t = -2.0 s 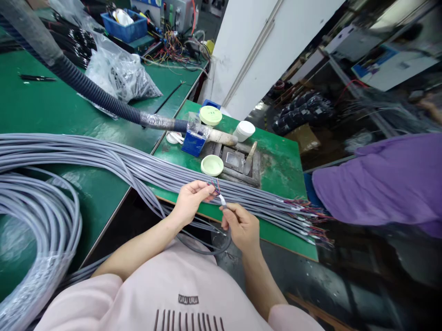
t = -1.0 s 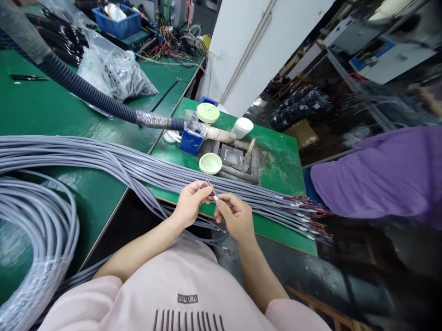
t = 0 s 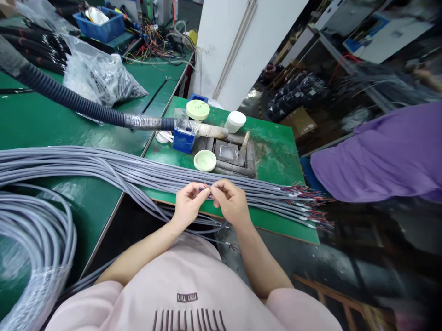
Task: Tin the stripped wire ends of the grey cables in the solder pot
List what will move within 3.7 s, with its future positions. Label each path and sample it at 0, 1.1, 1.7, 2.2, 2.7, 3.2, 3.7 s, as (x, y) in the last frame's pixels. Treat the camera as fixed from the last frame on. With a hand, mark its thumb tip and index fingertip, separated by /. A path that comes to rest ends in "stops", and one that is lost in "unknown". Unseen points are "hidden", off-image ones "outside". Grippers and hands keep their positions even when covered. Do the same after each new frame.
grey cable with stripped wire ends: (211, 196) (243, 205) (243, 203) (264, 224) (261, 223) (246, 204) (244, 201)
left hand: (211, 190)/(206, 190) (218, 196)/(222, 182) (219, 196)/(223, 198) (221, 195)/(224, 192) stops
right hand: (212, 188)/(213, 194) (236, 154)/(238, 156) (236, 153)/(238, 156) (271, 179)/(272, 184) (260, 175)/(260, 180) (240, 155)/(239, 158) (233, 154)/(232, 156)

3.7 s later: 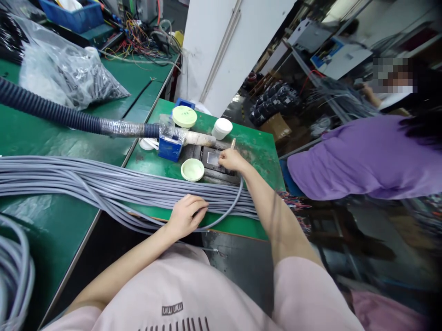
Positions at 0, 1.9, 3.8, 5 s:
grey cable with stripped wire ends: (231, 209) (295, 302) (175, 241) (220, 284)
left hand: (205, 209)/(210, 206) (227, 239)/(227, 237) (161, 231)/(163, 212) (175, 208)/(172, 210)
right hand: (220, 161)/(219, 164) (318, 268)/(287, 257) (155, 243)/(161, 244) (183, 228)/(180, 234)

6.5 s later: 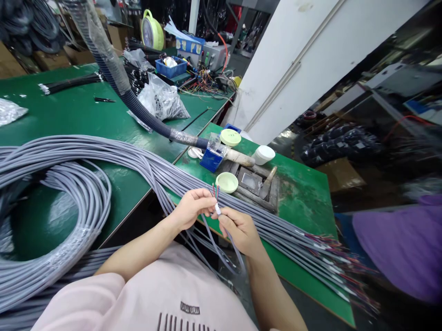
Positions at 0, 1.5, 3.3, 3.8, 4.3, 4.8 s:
grey cable with stripped wire ends: (241, 265) (253, 265) (253, 246) (254, 247) (259, 240) (261, 237)
left hand: (219, 200)/(212, 204) (233, 208)/(226, 212) unknown
right hand: (219, 215)/(212, 220) (231, 205)/(227, 212) (233, 178)/(232, 182) (235, 179)/(234, 181) (263, 180)/(262, 183) (259, 179)/(258, 181)

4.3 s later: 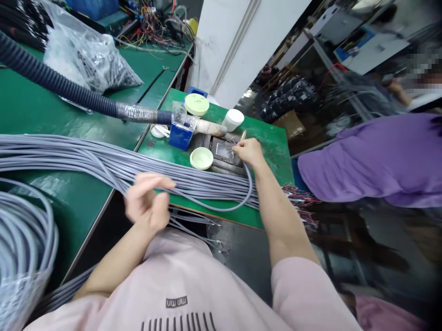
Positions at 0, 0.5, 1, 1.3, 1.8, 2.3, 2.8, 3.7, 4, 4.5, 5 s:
grey cable with stripped wire ends: (238, 207) (239, 203) (241, 203) (240, 204) (248, 235) (235, 241) (233, 246) (215, 240) (216, 235) (255, 215) (241, 207)
right hand: (236, 149)/(235, 152) (232, 149)/(231, 150) (234, 149)/(233, 152) (235, 150)/(234, 153) (240, 171)/(247, 183) (217, 191)/(219, 199) (220, 204)/(226, 178) (216, 191)/(213, 192) (215, 207)/(206, 201) (236, 154)/(228, 150) (214, 150)/(210, 151)

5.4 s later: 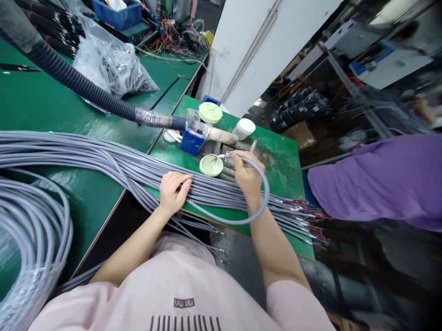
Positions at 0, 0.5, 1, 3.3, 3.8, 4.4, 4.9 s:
grey cable with stripped wire ends: (256, 216) (262, 193) (257, 192) (240, 251) (190, 224) hidden hidden
left hand: (189, 181)/(193, 178) (190, 181)/(193, 177) (190, 181)/(193, 178) (236, 222)/(225, 213) (256, 270)/(264, 267) (240, 206)/(239, 208) (247, 238)/(251, 231)
right hand: (234, 154)/(229, 156) (258, 149)/(252, 151) (251, 151)/(246, 153) unknown

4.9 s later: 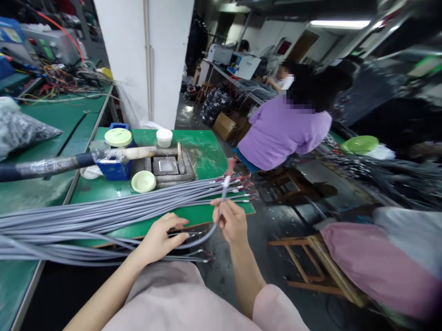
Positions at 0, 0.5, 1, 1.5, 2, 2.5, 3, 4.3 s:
grey cable with stripped wire ends: (210, 234) (172, 233) (168, 232) (164, 233) (161, 235) (160, 233) (163, 226) (155, 229)
left hand: (187, 232)/(190, 223) (160, 218)/(159, 218) (153, 224)/(153, 223) (147, 217)/(147, 221) (146, 217)/(147, 216) (146, 218)/(144, 221) (143, 217)/(142, 222) (139, 214)/(140, 218)
right hand: (223, 200)/(213, 202) (175, 237)/(168, 241) (165, 234)/(158, 234) (162, 236)/(155, 237) (159, 237)/(152, 239) (158, 236)/(153, 240) (161, 227)/(158, 226) (158, 232)/(144, 222)

